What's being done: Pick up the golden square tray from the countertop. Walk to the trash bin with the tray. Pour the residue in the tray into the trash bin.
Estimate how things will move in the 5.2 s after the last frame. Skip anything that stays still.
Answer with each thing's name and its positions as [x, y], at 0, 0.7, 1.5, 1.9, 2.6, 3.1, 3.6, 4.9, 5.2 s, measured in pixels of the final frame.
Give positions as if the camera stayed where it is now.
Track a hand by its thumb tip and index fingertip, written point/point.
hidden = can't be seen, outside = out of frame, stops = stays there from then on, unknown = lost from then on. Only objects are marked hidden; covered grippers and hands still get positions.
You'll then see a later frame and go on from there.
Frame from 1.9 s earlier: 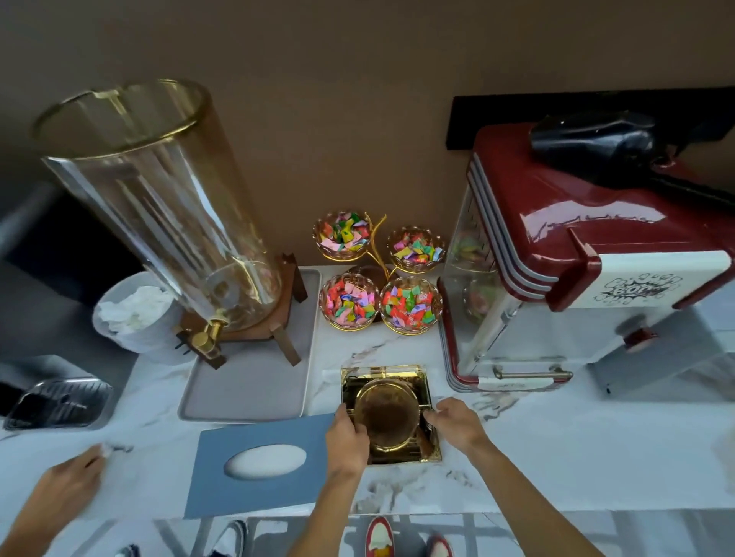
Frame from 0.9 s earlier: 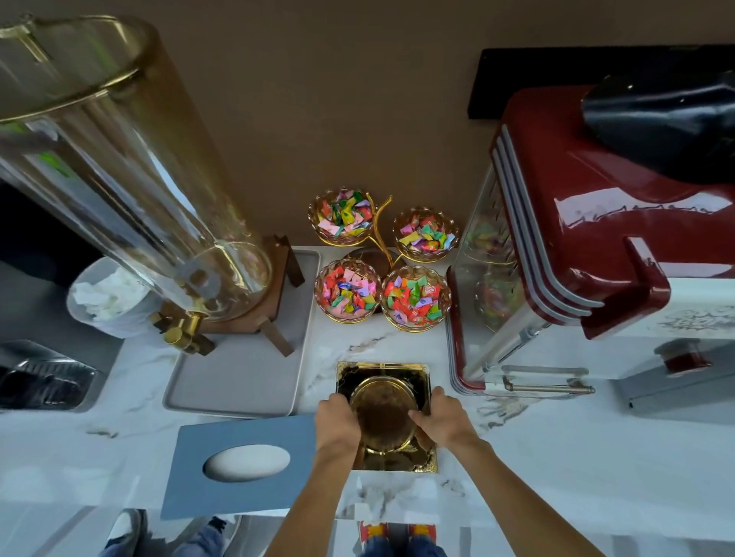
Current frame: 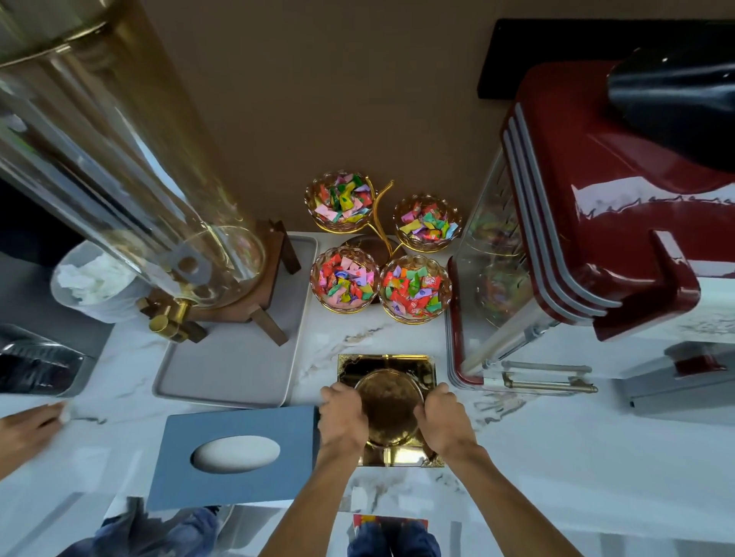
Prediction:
golden square tray: [388, 409] [406, 454] outside outside hidden hidden hidden hidden hidden
left hand: [350, 414]/[340, 395] [378, 452]/[357, 411] outside/[578, 505] outside unknown
right hand: [420, 403]/[435, 398] [440, 446]/[446, 420] outside outside unknown

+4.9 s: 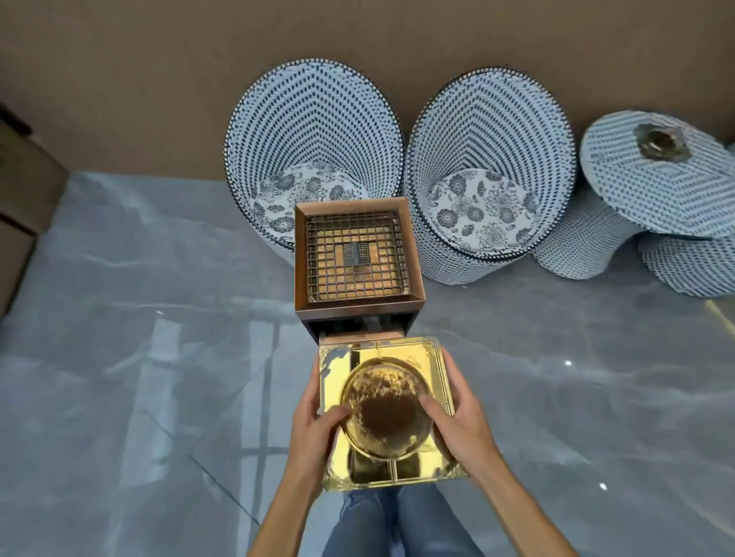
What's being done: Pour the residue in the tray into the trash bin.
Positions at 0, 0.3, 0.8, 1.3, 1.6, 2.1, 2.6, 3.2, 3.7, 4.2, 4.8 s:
golden square tray: [387, 411] [394, 386] [376, 373] [369, 357] [369, 347] [368, 344] [369, 343] [366, 344] [367, 350] [367, 351] [365, 380]
left hand: [353, 412]/[332, 359] [372, 387]/[341, 348] [342, 354]/[336, 341] [343, 340]/[342, 338] [342, 331]/[342, 332] [341, 332]/[341, 331] [342, 327]/[343, 324] [341, 332]/[339, 336] [342, 340]/[339, 343] [342, 334]/[338, 337] [341, 368]/[330, 354]
right hand: [418, 395]/[441, 347] [414, 356]/[428, 322] [396, 351]/[404, 329] [386, 338]/[395, 327] [387, 333]/[389, 327] [384, 331]/[391, 329] [386, 327]/[390, 325] [384, 333]/[390, 333] [388, 338]/[389, 339] [385, 333]/[388, 327] [385, 367]/[395, 346]

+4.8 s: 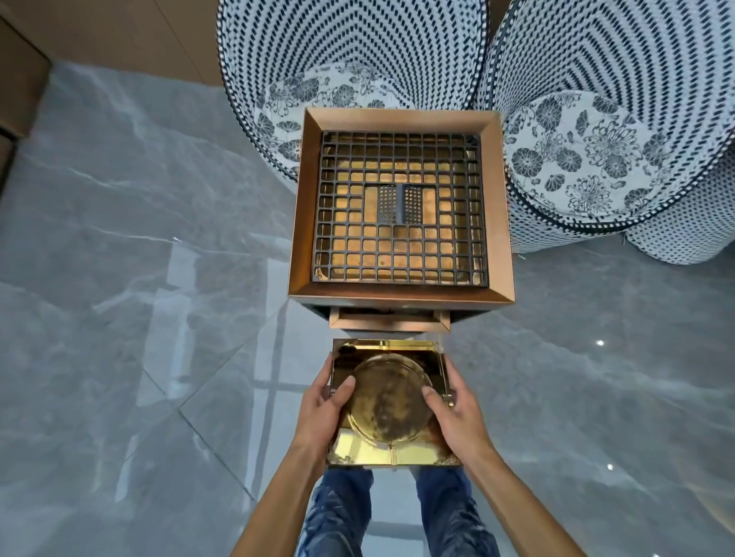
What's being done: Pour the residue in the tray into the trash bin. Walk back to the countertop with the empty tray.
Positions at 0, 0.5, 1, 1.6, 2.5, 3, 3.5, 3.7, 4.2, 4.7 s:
golden square tray: [390, 402] [390, 452] [433, 389] hidden hidden hidden hidden hidden hidden hidden
left hand: [355, 382]/[341, 354] [337, 431]/[318, 384] [322, 334]/[308, 250] unknown
right hand: [423, 387]/[439, 352] [441, 428]/[466, 376] [554, 342]/[605, 222] unknown

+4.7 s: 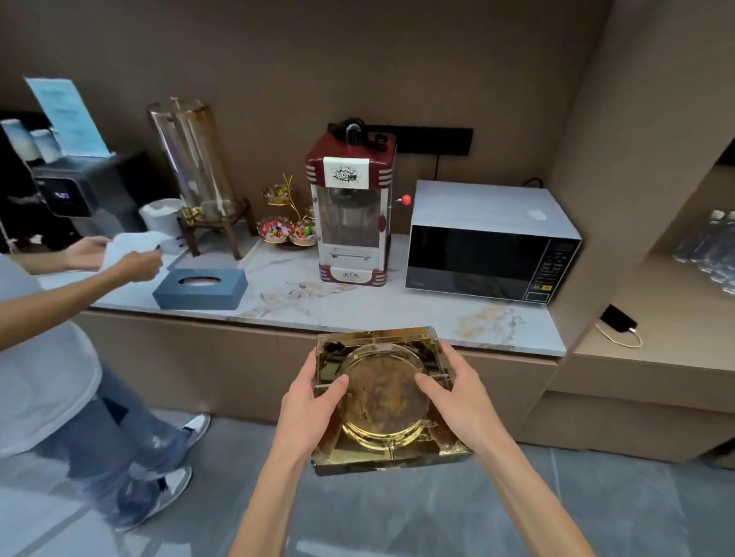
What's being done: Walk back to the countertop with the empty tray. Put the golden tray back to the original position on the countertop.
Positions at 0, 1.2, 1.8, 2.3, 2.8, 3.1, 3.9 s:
golden square tray: [385, 397] [329, 288] [327, 295] stops
left hand: [344, 374]/[331, 343] [311, 281]/[301, 267] [312, 288]/[308, 275] [310, 289]/[304, 280] stops
right hand: [417, 370]/[437, 333] [349, 279]/[361, 276] [345, 293]/[355, 293] [343, 292]/[349, 292] [343, 296]/[347, 294] [344, 297]/[349, 298] [343, 297]/[350, 300]

